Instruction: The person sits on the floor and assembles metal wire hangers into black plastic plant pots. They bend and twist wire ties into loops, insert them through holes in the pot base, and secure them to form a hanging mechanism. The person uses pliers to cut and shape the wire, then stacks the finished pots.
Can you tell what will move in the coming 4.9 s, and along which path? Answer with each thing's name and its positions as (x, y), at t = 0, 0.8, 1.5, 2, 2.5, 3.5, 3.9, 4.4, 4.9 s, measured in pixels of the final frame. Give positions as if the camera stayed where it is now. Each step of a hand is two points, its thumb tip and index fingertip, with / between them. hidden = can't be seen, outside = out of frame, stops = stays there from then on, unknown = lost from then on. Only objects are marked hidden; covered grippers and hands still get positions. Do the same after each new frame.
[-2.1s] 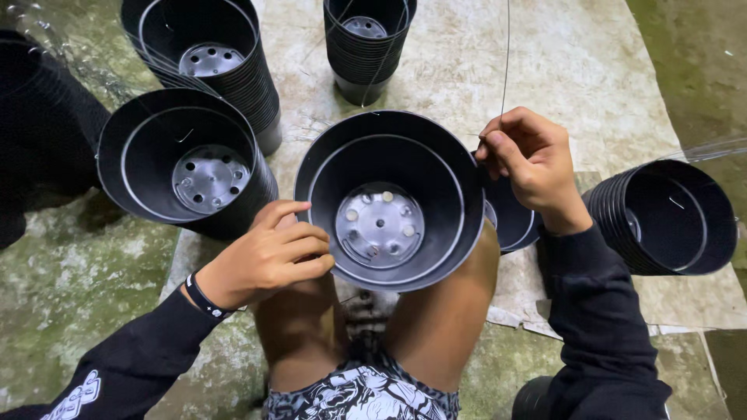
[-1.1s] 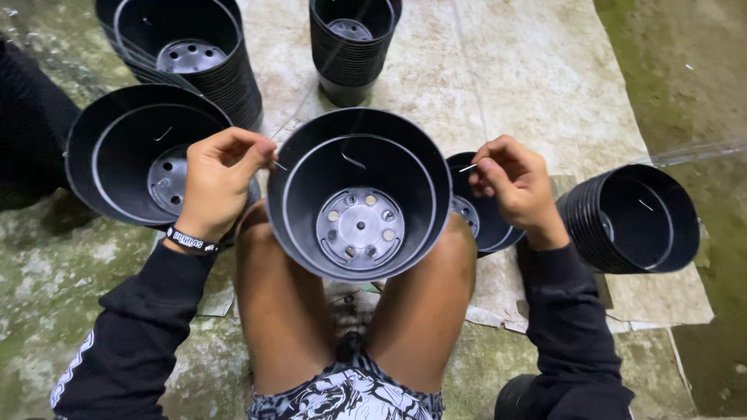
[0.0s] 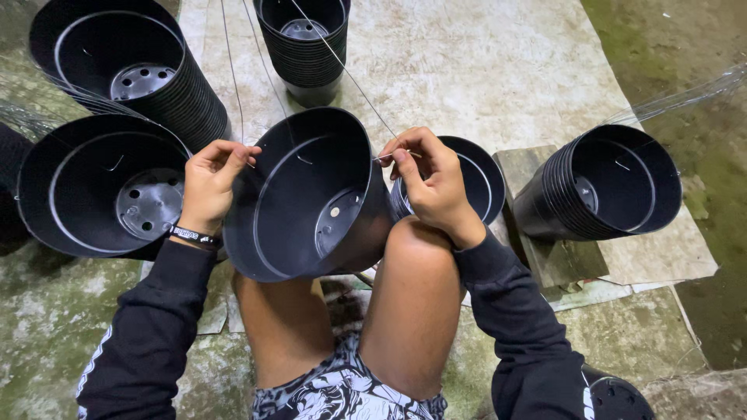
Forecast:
black plastic plant pot: (308, 196) (303, 199) (245, 204) (203, 203) (209, 195) (212, 193) (213, 191) (219, 191) (209, 186)
thin metal wire hanger: (344, 70) (336, 74) (318, 52) (214, 40) (258, 49) (219, 44) (223, 45) (238, 50) (195, 50)
left hand: (242, 149)/(249, 150) (239, 151)/(244, 152) (165, 165)/(169, 162) (122, 181)/(122, 180) (128, 178)/(124, 177) (135, 160)/(132, 168) (143, 158)/(139, 166) (146, 160)/(141, 168) (131, 156)/(130, 158)
right hand: (395, 153)/(392, 151) (388, 159)/(383, 157) (330, 144)/(325, 143) (268, 123)/(281, 129) (267, 124)/(276, 126) (256, 148)/(275, 132) (251, 140)/(275, 137) (259, 135)/(281, 141) (247, 137)/(273, 113)

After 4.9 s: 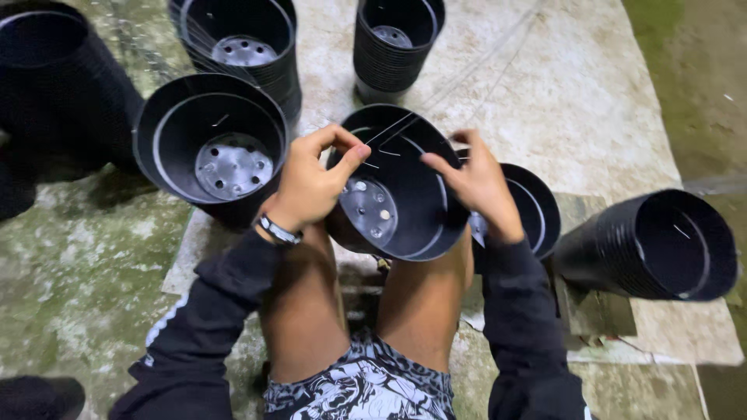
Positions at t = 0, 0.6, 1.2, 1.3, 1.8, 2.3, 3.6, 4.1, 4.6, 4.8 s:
black plastic plant pot: (397, 184) (396, 164) (398, 209) (403, 211) (407, 211) (403, 209) (411, 201) (413, 201) (418, 202) (423, 196)
thin metal wire hanger: (461, 76) (364, 54) (376, 81) (384, 85) (393, 87) (396, 90) (404, 89) (405, 90) (414, 91) (425, 91)
left hand: (365, 148)/(359, 149) (316, 126)/(310, 129) (373, 172)/(363, 169) (381, 172)/(371, 169) (391, 171)/(380, 170) (387, 171)/(376, 166) (387, 164)/(378, 162) (389, 166)/(381, 164) (392, 167)/(385, 164) (395, 166)/(387, 163)
right hand: (429, 149)/(455, 132) (349, 214)/(349, 194) (434, 195)/(439, 185) (438, 198)/(444, 187) stops

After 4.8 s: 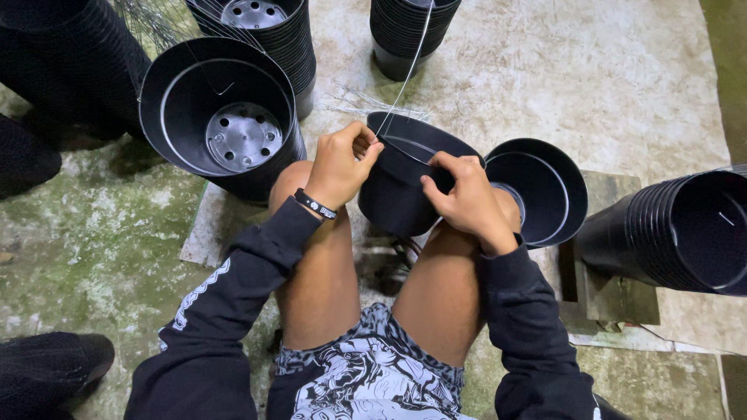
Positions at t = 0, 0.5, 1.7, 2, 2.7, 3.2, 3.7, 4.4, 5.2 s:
black plastic plant pot: (409, 177) (408, 177) (398, 182) (394, 190) (400, 197) (399, 190) (401, 192) (402, 193) (387, 194)
thin metal wire hanger: (412, 65) (415, 68) (387, 64) (390, 63) (393, 63) (389, 66) (391, 69) (388, 71) (387, 59)
left hand: (380, 145)/(373, 142) (385, 143)/(378, 138) (405, 180)/(395, 154) (407, 171)/(396, 143) (413, 185)/(400, 163) (412, 187)/(394, 168) (413, 187)/(394, 184) (420, 186)/(408, 179) (405, 187)/(394, 181)
right hand: (423, 181)/(431, 168) (423, 179)/(432, 169) (410, 201)/(413, 180) (412, 185)/(415, 168) (415, 195)/(416, 180) (416, 198)/(415, 179) (417, 200)/(420, 186) (421, 173)/(423, 168) (404, 142)/(410, 148)

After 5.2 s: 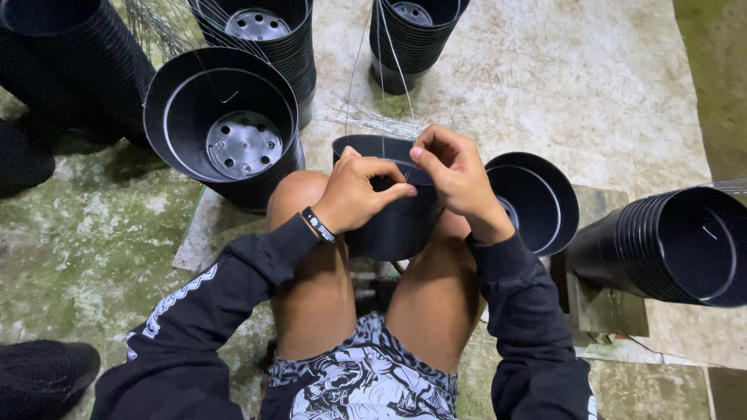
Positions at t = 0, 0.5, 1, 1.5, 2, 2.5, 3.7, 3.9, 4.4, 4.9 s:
black plastic plant pot: (393, 201) (393, 199) (394, 200) (397, 199) (385, 193) (387, 190) (378, 192) (376, 191) (376, 191) (398, 182)
thin metal wire hanger: (397, 76) (392, 79) (396, 80) (395, 78) (383, 76) (371, 77) (361, 86) (360, 89) (361, 83) (329, 68)
left hand: (411, 194)/(400, 189) (409, 190)/(401, 184) (405, 185)/(399, 183) (400, 194)/(405, 183) (399, 169)/(399, 167) (396, 169)/(394, 168) (393, 167)/(388, 168) (389, 167)/(384, 168) (386, 164)/(383, 164) (311, 120)/(300, 86)
right hand: (411, 152)/(416, 158) (407, 167)/(408, 171) (407, 163)/(410, 168) (406, 158)/(407, 164) (392, 196)/(407, 175) (407, 184)/(408, 182) (389, 187)/(395, 181) (386, 186)/(393, 180) (385, 182)/(391, 181) (484, 124)/(479, 136)

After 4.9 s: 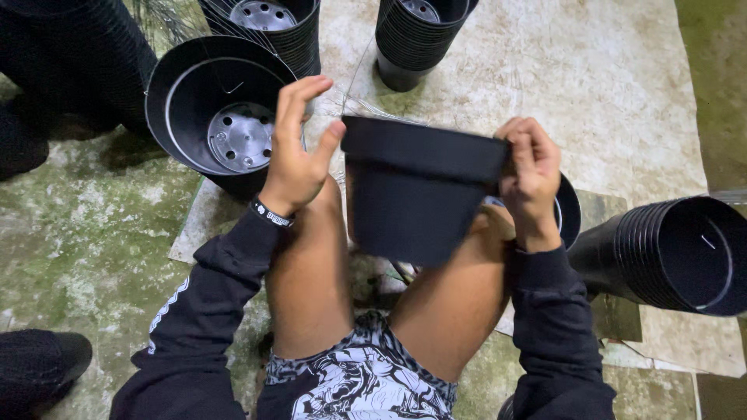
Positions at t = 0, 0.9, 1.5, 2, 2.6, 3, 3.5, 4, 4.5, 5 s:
thin metal wire hanger: (356, 70) (488, 88) (505, 106) (507, 102) (498, 101) (494, 103) (500, 99) (495, 100) (497, 101) (491, 102)
left hand: (338, 124)/(328, 88) (415, 194)/(405, 184) (429, 217)/(423, 206) (438, 198)/(434, 198) (426, 215)/(436, 206) (430, 197)/(430, 186) (436, 187)/(433, 183) (437, 195)/(435, 190) (432, 194)/(431, 193) (430, 190)/(427, 188)
right hand: (514, 135)/(506, 146) (496, 161)/(493, 148) (449, 177)/(446, 181) (448, 176)/(449, 180) (441, 166)/(443, 179) (443, 172)/(443, 177) (426, 213)/(447, 197) (449, 215)/(445, 202) (423, 205)/(421, 204) (432, 221)/(439, 205)

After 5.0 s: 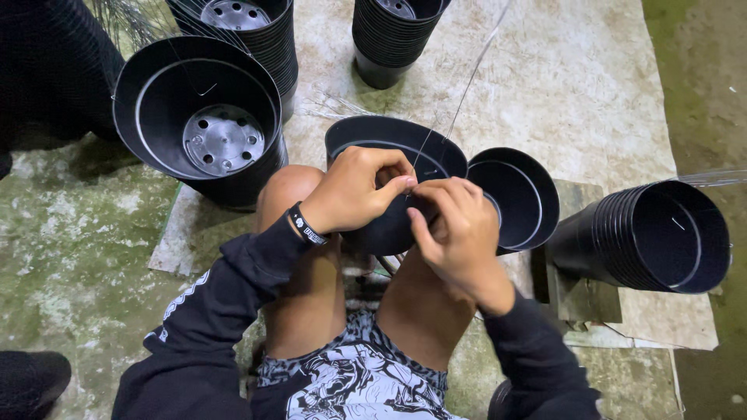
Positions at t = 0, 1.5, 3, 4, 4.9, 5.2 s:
black plastic plant pot: (394, 184) (398, 208) (419, 195) (456, 168) outside (733, 220)
thin metal wire hanger: (467, 91) (441, 89) (472, 63) (506, 48) hidden hidden
left hand: (411, 180)/(409, 178) (355, 137)/(353, 112) outside/(468, 14) (436, 11)/(440, 7) (372, 104)/(373, 111) (372, 105)/(373, 113)
right hand: (415, 211)/(421, 194) (480, 141)/(471, 156) (423, 276)/(432, 250) (457, 251)/(438, 228) (677, 244)/(699, 230) (666, 231)/(675, 238)

